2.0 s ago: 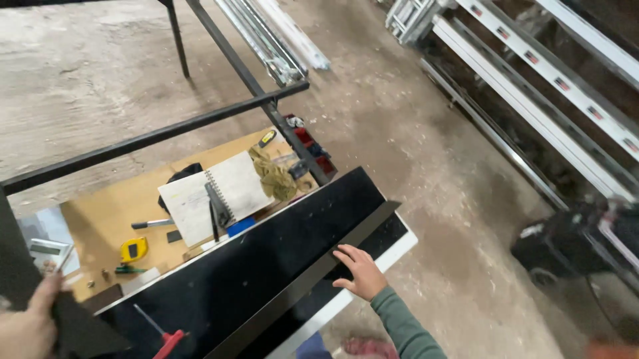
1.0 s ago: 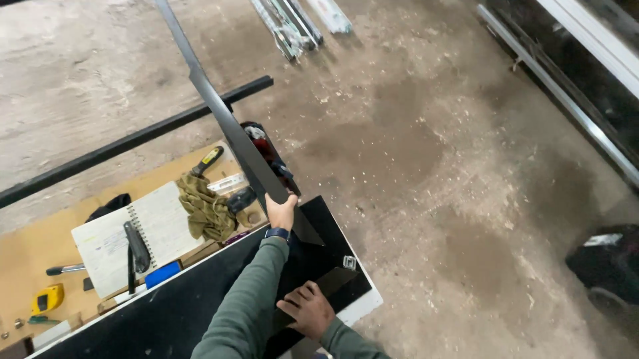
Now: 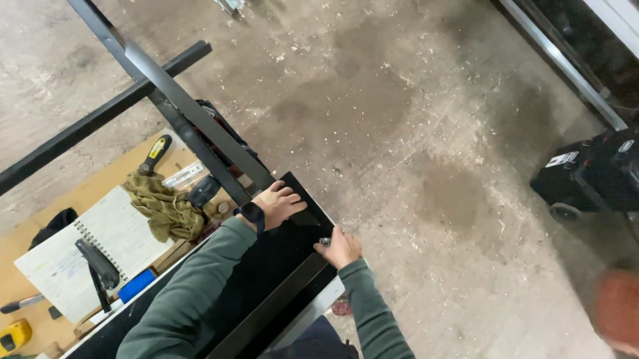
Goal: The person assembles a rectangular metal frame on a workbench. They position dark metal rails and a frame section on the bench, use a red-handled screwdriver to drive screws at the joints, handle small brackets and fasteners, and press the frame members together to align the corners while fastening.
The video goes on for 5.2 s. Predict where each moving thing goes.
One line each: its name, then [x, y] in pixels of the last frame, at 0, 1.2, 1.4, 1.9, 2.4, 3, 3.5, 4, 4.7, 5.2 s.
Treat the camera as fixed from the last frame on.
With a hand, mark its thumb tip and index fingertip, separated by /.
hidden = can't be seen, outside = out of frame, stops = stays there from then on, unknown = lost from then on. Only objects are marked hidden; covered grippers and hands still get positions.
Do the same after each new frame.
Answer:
short dark mitred metal rail: [215, 135] [216, 129] [218, 131] [228, 139] [223, 135] [230, 137] [225, 133] [237, 172] [237, 172] [260, 155]
long dark mitred metal rail: [262, 317] [262, 317] [262, 317] [253, 319] [246, 318] [251, 327] [245, 332] outside stops
red T-handled screwdriver: outside outside outside outside outside outside outside outside outside [378, 257]
left hand: [288, 214]/[304, 205] [315, 238]/[325, 228] [315, 237]/[325, 229] [316, 236]/[323, 229] [285, 231]/[305, 206] [300, 224]/[307, 218] [301, 225]/[307, 217] [269, 279]/[262, 247] outside/[229, 352] [292, 191]/[260, 187]
right hand: [315, 245]/[335, 231] [324, 240]/[335, 236] [324, 241]/[334, 238] [319, 257]/[315, 262] [316, 258]/[314, 265] [321, 257]/[321, 261] [321, 258]/[319, 258] [335, 259]/[331, 261] outside/[277, 325] [377, 263]/[367, 256]

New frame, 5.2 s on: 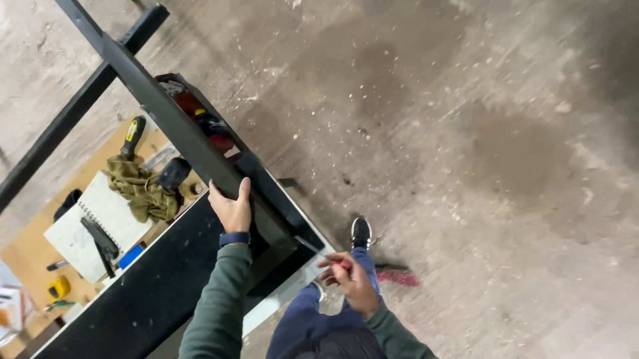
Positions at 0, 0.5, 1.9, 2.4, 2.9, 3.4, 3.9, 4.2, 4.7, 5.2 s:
short dark mitred metal rail: [195, 148] [210, 135] outside stops
long dark mitred metal rail: [180, 341] [180, 341] outside outside [119, 344] stops
short dark mitred metal rail: outside outside outside outside [61, 265] [67, 256] [52, 278] [42, 279] [35, 285] [22, 290]
red T-handled screwdriver: [334, 260] [343, 243] [291, 307] [339, 264] [248, 256] outside outside outside stops
left hand: [246, 181]/[215, 177] [252, 179]/[225, 170] [199, 317]/[167, 302] outside outside outside outside outside stops
right hand: [337, 265]/[329, 255] [336, 255]/[327, 249] [304, 278]/[310, 274] [344, 234]/[348, 223] [280, 242]/[275, 228] outside outside outside outside outside

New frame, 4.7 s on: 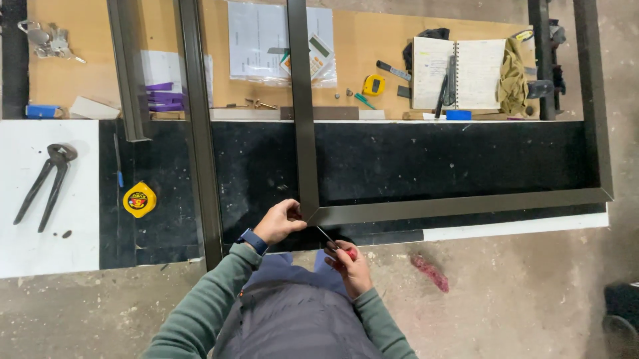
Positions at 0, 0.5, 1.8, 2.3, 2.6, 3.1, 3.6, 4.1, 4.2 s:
long dark mitred metal rail: [459, 205] [459, 205] [459, 205] [459, 205] [459, 205] [433, 219] [431, 224] [461, 212] [461, 212]
short dark mitred metal rail: [302, 92] [306, 88] [308, 99] [307, 97] [310, 101] [305, 104] [305, 104] [299, 105] [299, 110]
red T-handled screwdriver: [338, 248] [341, 252] [351, 259] [350, 261] [348, 263] [337, 269] [340, 274] [338, 265] [339, 265]
left hand: [305, 225]/[300, 214] [307, 228]/[302, 217] [314, 235]/[309, 221] [313, 236]/[308, 222] [312, 238]/[307, 224] [362, 239]/[377, 212] [359, 237]/[375, 217] [304, 224]/[291, 191] [310, 230]/[297, 194]
right hand: [342, 252]/[338, 244] [340, 258]/[336, 245] [359, 272]/[363, 258] [364, 256]/[358, 261] [361, 258]/[356, 258] [339, 264]/[348, 253] [334, 276]/[343, 259] [333, 278]/[351, 253] [334, 278]/[350, 253]

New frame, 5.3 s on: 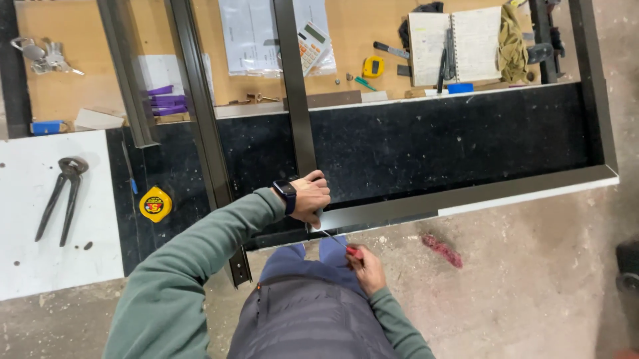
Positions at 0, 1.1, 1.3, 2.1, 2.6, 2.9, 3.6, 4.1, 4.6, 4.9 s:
left hand: [315, 229]/[315, 206] [316, 218]/[316, 208] [312, 218]/[313, 209] [323, 217]/[317, 199] [311, 213]/[314, 204] [308, 220]/[321, 205] [290, 245]/[306, 223] [301, 240]/[311, 219] [311, 229]/[318, 207] [315, 226]/[320, 207]
right hand: [349, 256]/[348, 248] [356, 244]/[343, 254] [355, 244]/[343, 250] [356, 235]/[343, 251] [349, 267]/[356, 238] [341, 265]/[355, 237] [333, 266]/[343, 241] [333, 256]/[336, 238] [337, 254]/[334, 241] [337, 256]/[347, 237]

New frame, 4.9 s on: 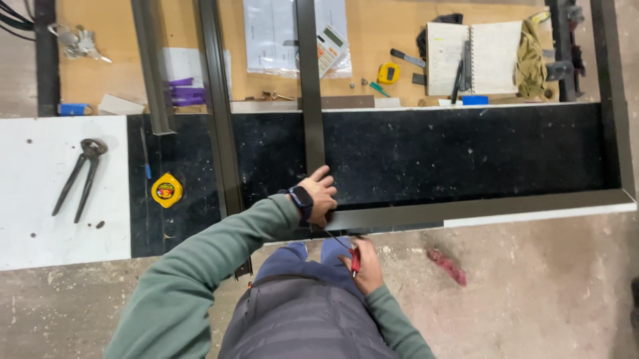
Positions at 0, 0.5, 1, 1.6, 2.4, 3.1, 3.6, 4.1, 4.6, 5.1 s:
short dark mitred metal rail: [310, 100] [316, 95] [316, 95] [308, 97] [313, 98] [295, 103] [300, 106] [332, 95] [331, 100] [299, 96]
red T-handled screwdriver: [351, 255] [352, 253] [352, 250] [348, 254] [344, 251] [346, 258] [341, 261] [342, 248] stops
left hand: [320, 226]/[326, 208] [320, 223]/[321, 208] [320, 223]/[322, 209] [320, 211]/[322, 209] [334, 204]/[334, 190] [311, 230]/[303, 188] [315, 204]/[301, 171] [326, 166]/[313, 147] [322, 165]/[312, 148] [317, 170]/[308, 154]
right hand: [340, 258]/[351, 240] [357, 257]/[347, 254] [351, 252]/[352, 250] [346, 271]/[355, 240] [351, 239]/[343, 247] [357, 240]/[348, 255] [340, 277]/[355, 253] [334, 253]/[334, 245] [332, 242]/[329, 245] [337, 247]/[351, 247]

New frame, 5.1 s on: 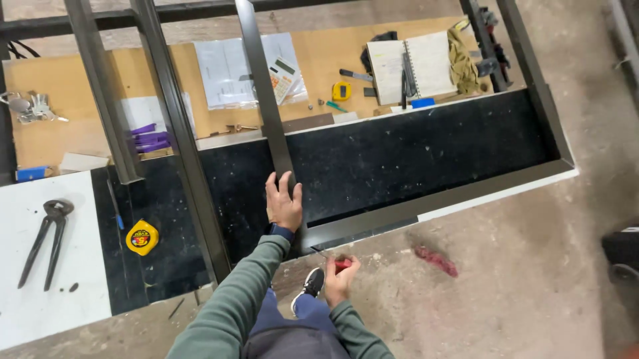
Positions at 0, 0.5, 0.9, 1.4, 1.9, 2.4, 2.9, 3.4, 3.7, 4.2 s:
long dark mitred metal rail: [441, 199] [441, 199] [441, 199] [441, 199] [441, 199] [441, 199] [441, 199] [441, 199] [461, 225] [498, 224]
short dark mitred metal rail: [271, 118] [260, 126] [259, 127] [285, 133] [289, 125] [289, 133] [289, 123] [273, 133] hidden hidden
red T-handled screwdriver: [336, 261] [341, 270] [337, 273] [331, 283] [331, 274] [341, 276] [391, 298] [437, 305] [486, 289] [520, 253]
left hand: [299, 186]/[287, 173] [300, 190]/[290, 178] [301, 195]/[293, 184] [304, 193]/[297, 183] [304, 190]/[296, 179] [295, 211]/[280, 194] [271, 218]/[261, 209] unknown
right hand: [333, 259]/[346, 255] [339, 253]/[344, 260] [327, 298]/[339, 260] [321, 281]/[326, 265] [324, 275]/[324, 260] [342, 287]/[335, 278] [383, 300]/[384, 295] [432, 299]/[432, 289] [482, 282]/[486, 271] [524, 270]/[529, 256]

